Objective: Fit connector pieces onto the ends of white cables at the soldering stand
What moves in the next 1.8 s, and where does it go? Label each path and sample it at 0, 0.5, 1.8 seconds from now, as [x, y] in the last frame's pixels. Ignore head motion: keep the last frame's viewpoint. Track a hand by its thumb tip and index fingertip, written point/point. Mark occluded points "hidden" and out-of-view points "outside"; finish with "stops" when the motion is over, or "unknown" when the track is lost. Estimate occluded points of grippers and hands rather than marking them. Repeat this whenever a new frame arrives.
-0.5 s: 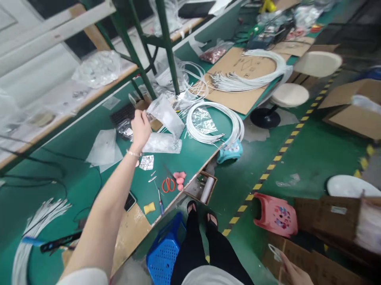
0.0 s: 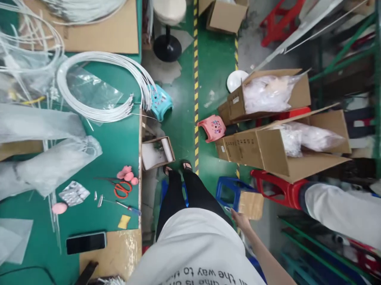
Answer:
clear bag of white parts: [55, 165] [55, 165] [64, 166]
small clear plastic bag: hidden [220, 178] [104, 66]

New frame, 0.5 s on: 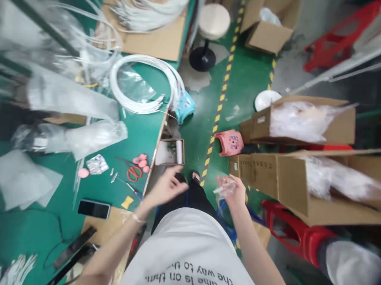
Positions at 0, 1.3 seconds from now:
clear bag of white parts: [89, 138] [98, 139]
small clear plastic bag: [225, 188] [152, 69]
left hand: [185, 187]/[181, 171] [110, 128]/[107, 131]
right hand: [230, 175]/[229, 184] [152, 76]/[160, 82]

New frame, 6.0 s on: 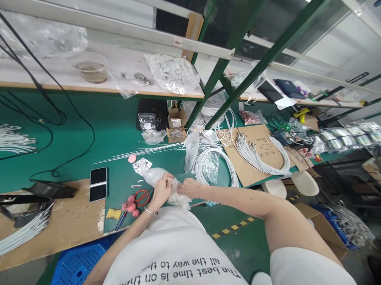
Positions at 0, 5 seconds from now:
clear bag of white parts: [168, 187] [178, 157]
left hand: [171, 182]/[175, 180] [185, 157]/[186, 157]
right hand: [181, 194]/[181, 193] [203, 213]/[200, 215]

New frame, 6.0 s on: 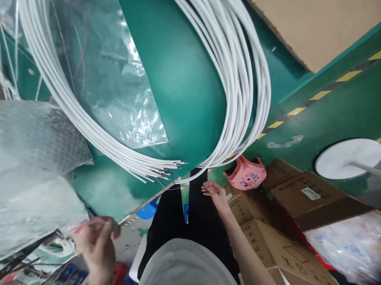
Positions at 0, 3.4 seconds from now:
left hand: [122, 221]/[116, 227] [82, 272]/[94, 267]
right hand: [205, 183]/[203, 186] [69, 215]/[66, 207]

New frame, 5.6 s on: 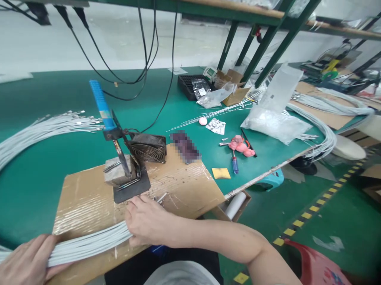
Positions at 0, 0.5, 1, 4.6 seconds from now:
large bundle of white cables: [12, 150] [90, 224] outside outside
small shiny bag of dark connectors: [201, 87] [201, 87] [201, 87] [189, 115]
right hand: [125, 243]/[134, 222] [134, 220]/[135, 216] [135, 218]/[133, 211] [196, 121]/[197, 115]

